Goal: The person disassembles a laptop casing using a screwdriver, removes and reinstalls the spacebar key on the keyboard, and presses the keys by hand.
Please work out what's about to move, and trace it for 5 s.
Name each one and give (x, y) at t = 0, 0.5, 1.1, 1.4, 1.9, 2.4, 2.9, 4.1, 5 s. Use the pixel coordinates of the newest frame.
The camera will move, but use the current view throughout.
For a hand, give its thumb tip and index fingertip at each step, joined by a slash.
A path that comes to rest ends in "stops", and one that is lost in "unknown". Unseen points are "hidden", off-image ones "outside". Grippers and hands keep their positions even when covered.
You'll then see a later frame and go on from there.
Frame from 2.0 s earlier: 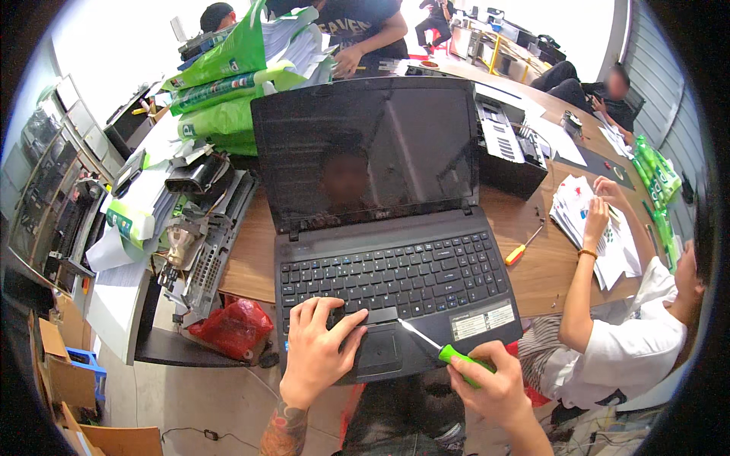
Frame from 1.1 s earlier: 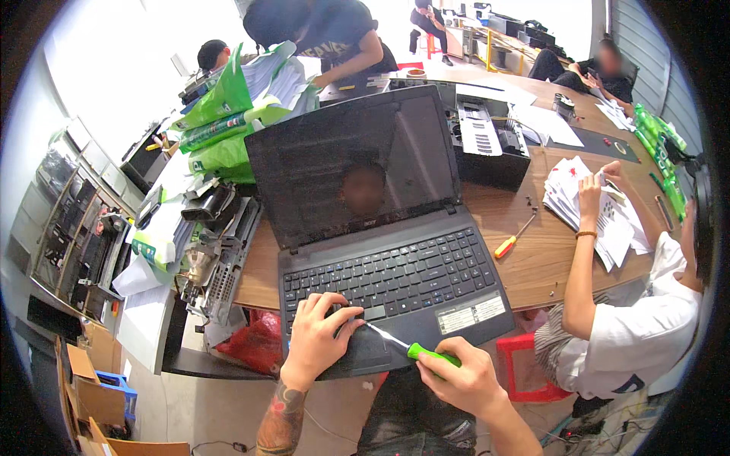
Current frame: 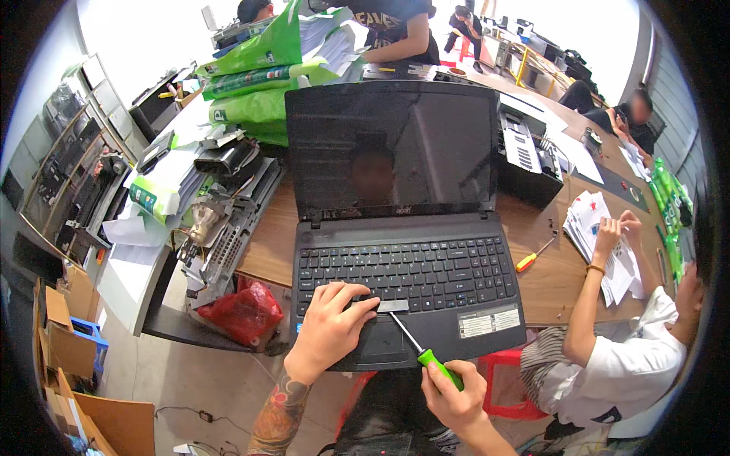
green-handled screwdriver: (428, 358) (429, 356) (434, 349) (440, 349) (530, 253) (539, 239) stops
left hand: (371, 316)/(376, 300) (370, 316)/(377, 301) (362, 320)/(374, 304) (358, 321)/(372, 303) (363, 317)/(371, 303) (353, 319)/(372, 305) (368, 315)/(375, 299) (365, 301)/(374, 292) (355, 297)/(361, 290)
right hand: (425, 374)/(429, 366) (427, 373)/(431, 365) (435, 363)/(441, 351) (438, 364)/(447, 352) (530, 270)/(540, 264) (541, 247)/(543, 243) (536, 245)/(540, 242) (534, 247)/(537, 243) (541, 249)/(543, 245)

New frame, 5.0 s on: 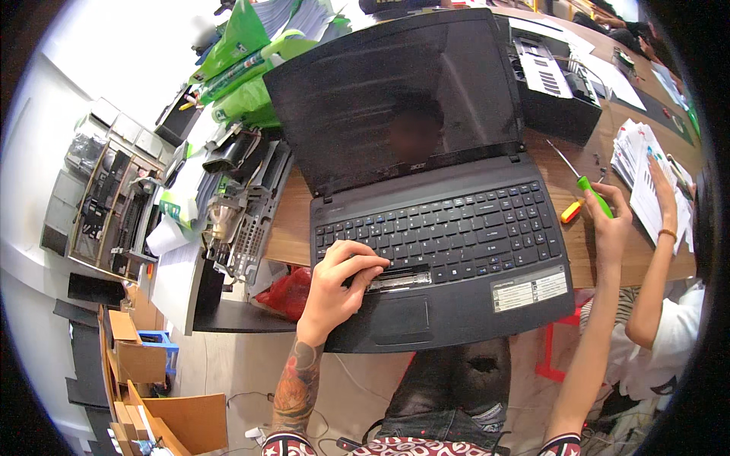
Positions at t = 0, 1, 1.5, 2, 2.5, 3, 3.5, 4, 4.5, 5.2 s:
black spacebar key: (398, 271) (399, 270) (403, 280) (403, 282) (408, 287) (406, 287) (408, 286) (411, 284) (413, 284) (409, 278)
left hand: (379, 270)/(383, 262) (378, 270)/(384, 261) (389, 303)/(394, 280) (446, 340)/(414, 282) (418, 349)/(420, 282) (423, 352)/(427, 280) (422, 348)/(425, 281) (426, 349)/(426, 278) (424, 347)/(430, 276) (438, 354)/(426, 280)

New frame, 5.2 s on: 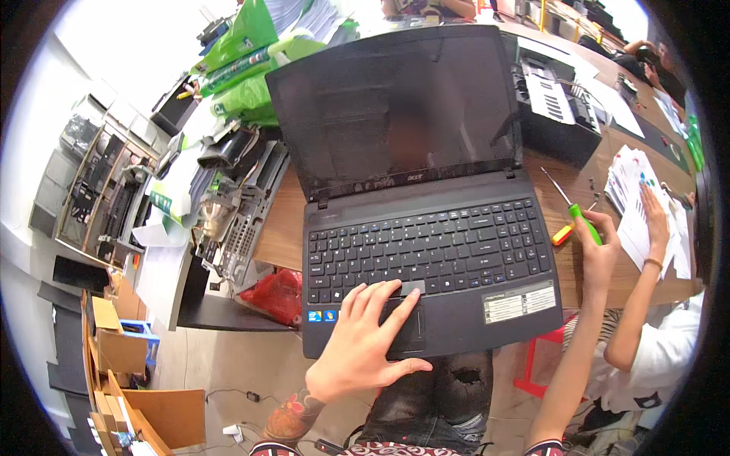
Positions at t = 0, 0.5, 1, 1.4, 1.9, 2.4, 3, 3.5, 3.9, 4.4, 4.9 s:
left hand: (423, 363)/(415, 292) (387, 292)/(393, 279) (389, 302)/(398, 281) (412, 341)/(405, 287) (402, 345)/(411, 285) (409, 322)/(407, 287) (392, 280)/(396, 273) (388, 284)/(393, 280) (389, 282)/(394, 278) (369, 273)/(376, 266) (352, 261)/(368, 255)

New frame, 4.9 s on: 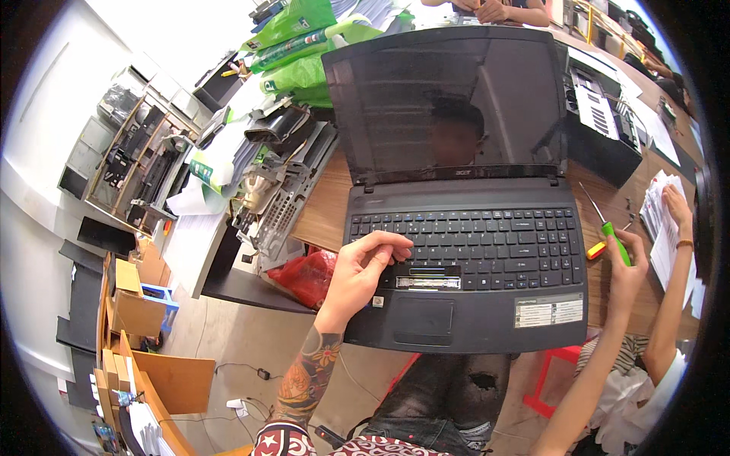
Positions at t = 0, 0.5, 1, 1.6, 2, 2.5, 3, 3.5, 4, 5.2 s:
left hand: (393, 248)/(408, 244) (397, 287)/(416, 279) (402, 299)/(415, 282) (416, 290)/(415, 279) (415, 287)/(416, 279) (412, 286)/(415, 278) (410, 287)/(411, 280) (411, 286)/(411, 280) (413, 287)/(415, 274) (401, 291)/(417, 277)
right hand: (612, 238)/(616, 234) (612, 238)/(616, 233) (614, 239)/(618, 234) (618, 235)/(626, 228) (606, 236)/(612, 233) (476, 301)/(476, 287) (467, 303)/(470, 283) (468, 308)/(470, 286) stops

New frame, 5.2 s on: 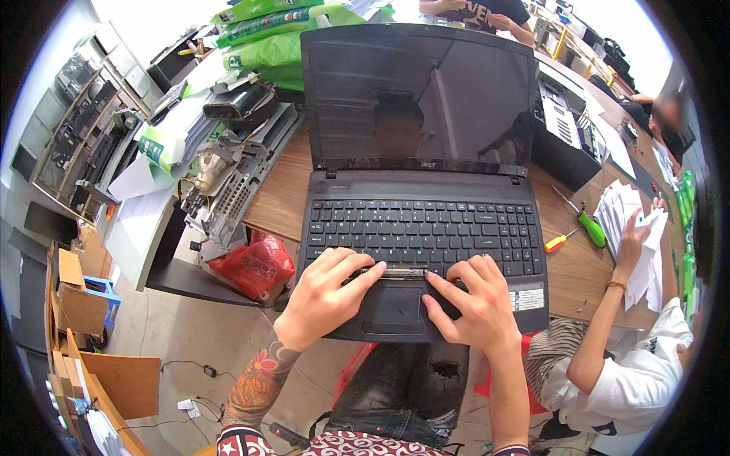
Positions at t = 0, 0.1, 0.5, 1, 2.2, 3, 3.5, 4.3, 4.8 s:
left hand: (364, 281)/(383, 267) (362, 282)/(383, 267) (364, 287)/(383, 273) (379, 280)/(382, 272) (383, 272)/(389, 259) (376, 282)/(389, 271) (375, 282)/(391, 269) (381, 267)/(390, 256) (370, 258)/(377, 247)

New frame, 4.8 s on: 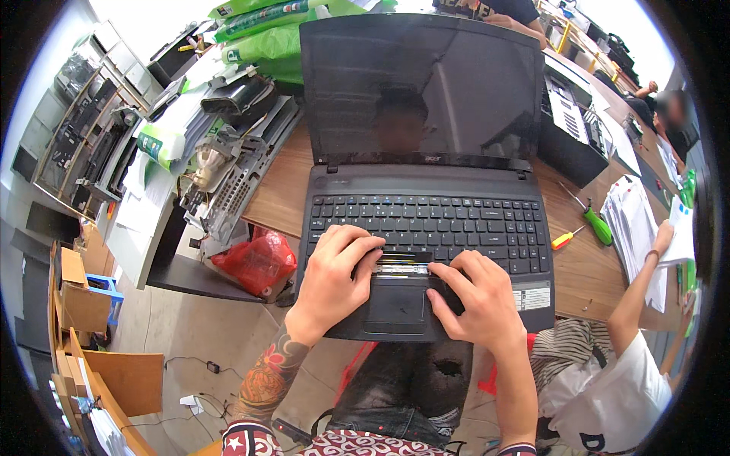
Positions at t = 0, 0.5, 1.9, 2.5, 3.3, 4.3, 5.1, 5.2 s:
black spacebar key: (405, 255) (399, 255) (399, 255) (401, 254) (405, 245) (419, 226) (409, 240) (401, 253)
left hand: (373, 255)/(380, 243) (354, 243)/(363, 237) (365, 259)/(370, 249) (366, 251)/(372, 244) (372, 248)/(379, 237) (372, 276)/(372, 262) (371, 271)/(371, 261) (367, 267)/(368, 255)
right hand: (433, 293)/(438, 269) (435, 294)/(441, 271) (431, 260)/(430, 251) (433, 262)/(432, 254) (439, 256)/(439, 249) (448, 250)/(451, 245) (444, 257)/(443, 245) (441, 262)/(438, 249)

